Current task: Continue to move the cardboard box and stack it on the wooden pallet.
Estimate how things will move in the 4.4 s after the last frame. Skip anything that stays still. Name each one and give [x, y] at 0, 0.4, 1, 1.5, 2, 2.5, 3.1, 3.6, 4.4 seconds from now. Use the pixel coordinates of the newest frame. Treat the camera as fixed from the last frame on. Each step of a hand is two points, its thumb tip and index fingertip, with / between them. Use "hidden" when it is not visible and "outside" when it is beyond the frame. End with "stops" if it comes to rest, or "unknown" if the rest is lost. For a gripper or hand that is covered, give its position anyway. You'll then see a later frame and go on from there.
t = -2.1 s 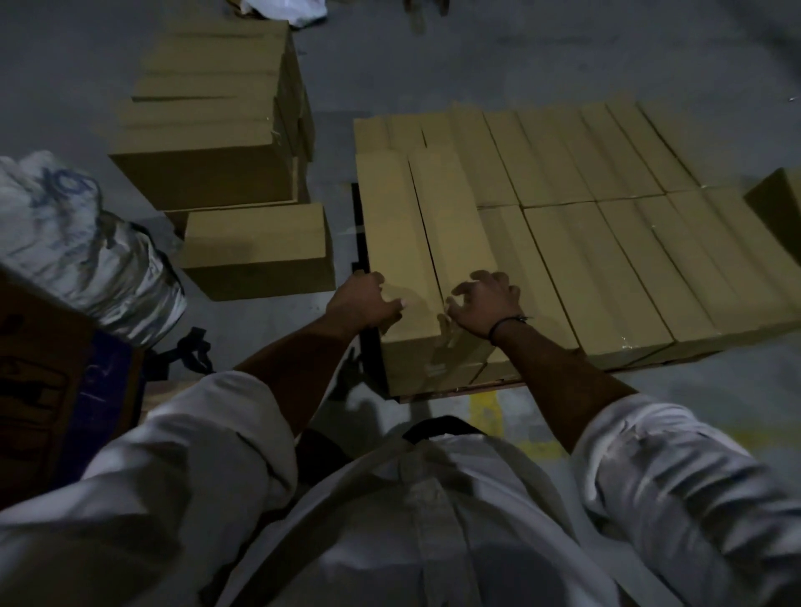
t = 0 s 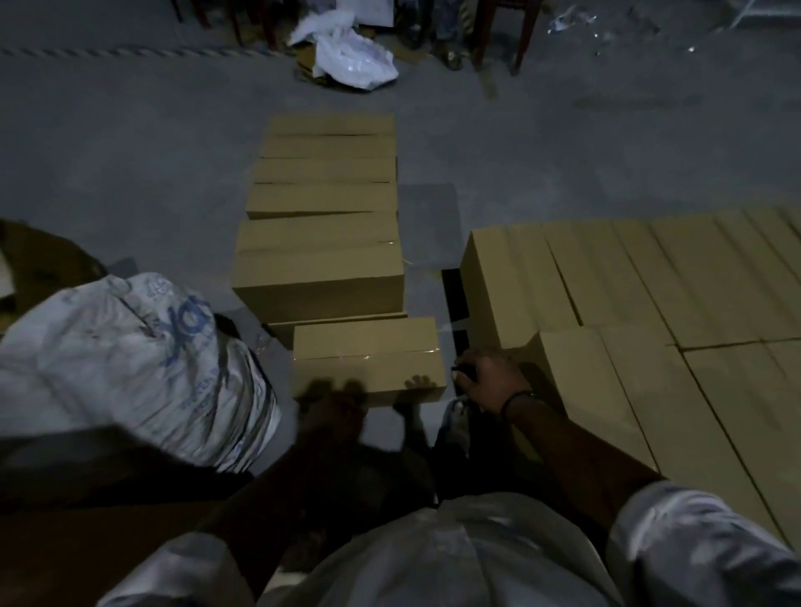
right hand: [455, 375]/[458, 364] [465, 318]/[464, 310] [480, 309]/[478, 299] [629, 442]/[650, 416] outside outside outside outside outside

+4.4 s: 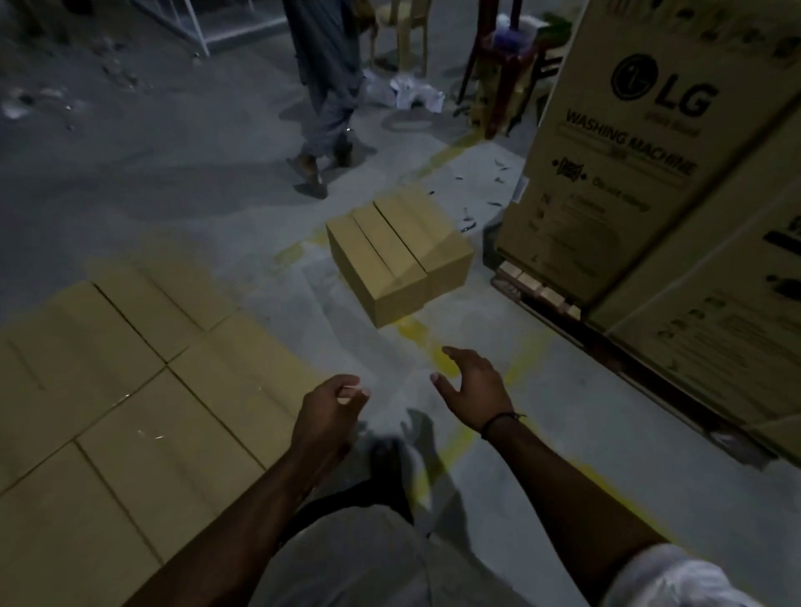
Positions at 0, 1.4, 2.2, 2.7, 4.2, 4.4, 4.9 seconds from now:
taped brown cardboard box: [376, 265] [367, 247] [359, 251] [359, 223] [146, 481] [95, 525] outside
left hand: [368, 390]/[360, 384] [362, 242]/[354, 247] [367, 237]/[346, 235] [382, 187]/[345, 194] [200, 470]/[89, 533] [129, 533]/[3, 604] outside
right hand: [434, 373]/[446, 349] [391, 234]/[390, 228] [370, 225]/[367, 222] [364, 182]/[353, 179] [151, 451]/[128, 423] [87, 504]/[68, 469] outside

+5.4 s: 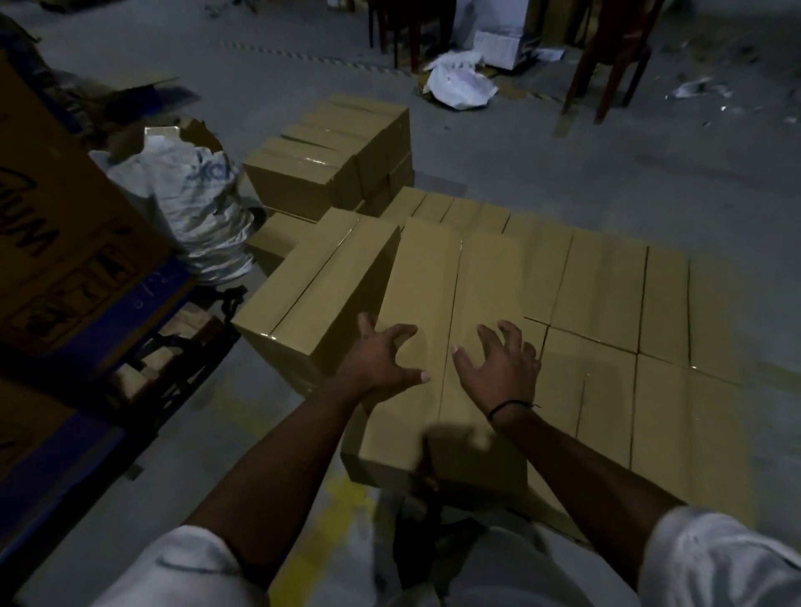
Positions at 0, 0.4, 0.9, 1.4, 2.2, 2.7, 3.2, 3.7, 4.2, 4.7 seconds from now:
taped brown cardboard box: [447, 350] [427, 341] [423, 335] [413, 339] [431, 342] [433, 335] [425, 325] stops
left hand: [427, 374]/[410, 324] [400, 323]/[389, 290] [399, 297]/[393, 277] [389, 292]/[381, 295] [346, 315]/[348, 313] [333, 319]/[340, 315] [326, 315]/[339, 312] [335, 347]/[339, 341] [324, 330]/[335, 330] [323, 334]/[331, 335]
right hand: [457, 348]/[480, 331] [430, 309]/[451, 303] [432, 299]/[448, 294] [422, 293]/[436, 293] [396, 320]/[423, 307] [379, 351]/[421, 330] [385, 363]/[421, 332] [384, 365]/[417, 333] stops

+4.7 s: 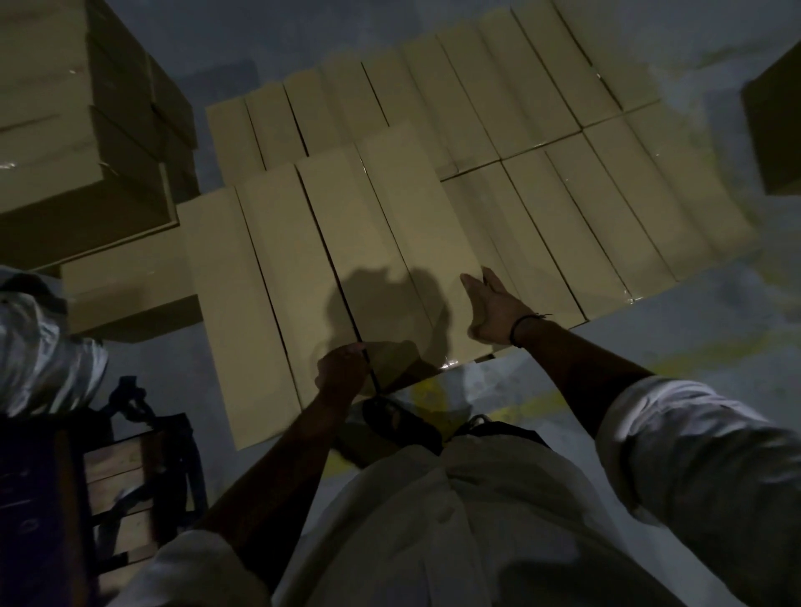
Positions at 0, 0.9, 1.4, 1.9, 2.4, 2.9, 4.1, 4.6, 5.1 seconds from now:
taped brown cardboard box: [396, 253] [373, 276] stops
taped brown cardboard box: [775, 125] [775, 125] [775, 125] [775, 125] [775, 125] [775, 125] [775, 125] outside outside
left hand: [362, 359]/[369, 351] [499, 318]/[493, 304] [767, 307]/[772, 303] outside outside outside outside outside outside
right hand: [472, 335]/[465, 274] [572, 323]/[587, 265] outside outside outside outside outside outside outside

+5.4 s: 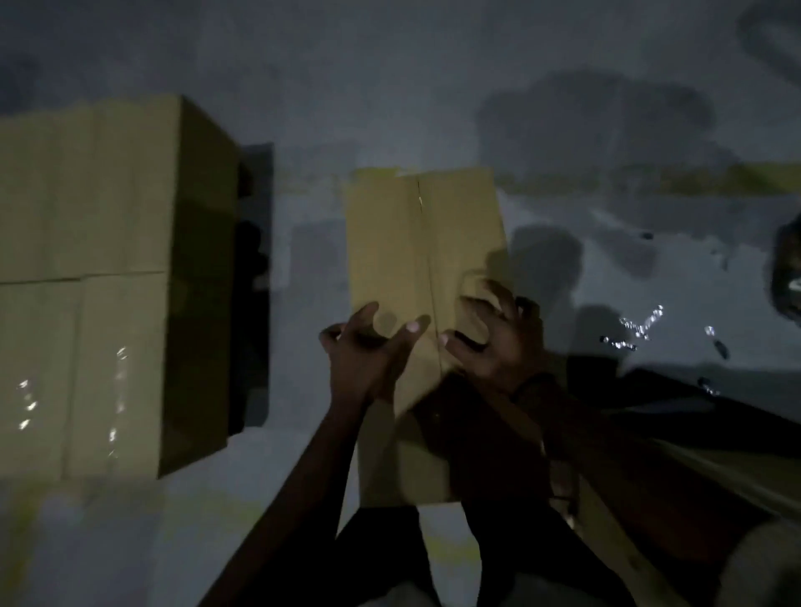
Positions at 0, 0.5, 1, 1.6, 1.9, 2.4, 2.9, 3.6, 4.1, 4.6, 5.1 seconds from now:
taped brown cardboard box: [438, 332] [159, 372] outside outside outside outside outside outside outside outside outside
left hand: [412, 326]/[374, 309] [26, 515]/outside outside outside outside outside outside outside outside outside outside
right hand: [437, 338]/[458, 305] [28, 441]/[61, 355] outside outside outside outside outside outside outside outside outside

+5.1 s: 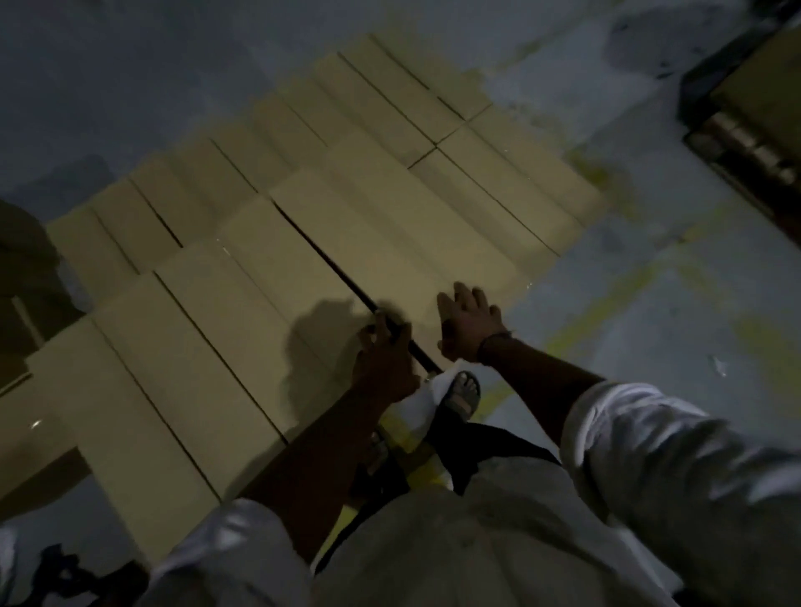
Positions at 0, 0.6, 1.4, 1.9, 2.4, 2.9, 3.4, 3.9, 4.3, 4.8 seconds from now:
left hand: [419, 374]/[406, 324] [401, 399]/[414, 340] [399, 392]/[416, 340] [427, 375]/[434, 337] [443, 381]/[457, 334] [436, 376]/[452, 334] [431, 361]/[425, 328] [404, 368]/[384, 325] [350, 307]/[340, 274] [301, 230]/[269, 192]
right hand: [439, 342]/[445, 294] [446, 365]/[464, 345] [447, 366]/[454, 355] [477, 346]/[483, 333] [461, 376]/[452, 378] [451, 354]/[436, 354] [478, 327]/[504, 320] [421, 378]/[414, 335] [364, 349]/[364, 319] [366, 350]/[362, 305]

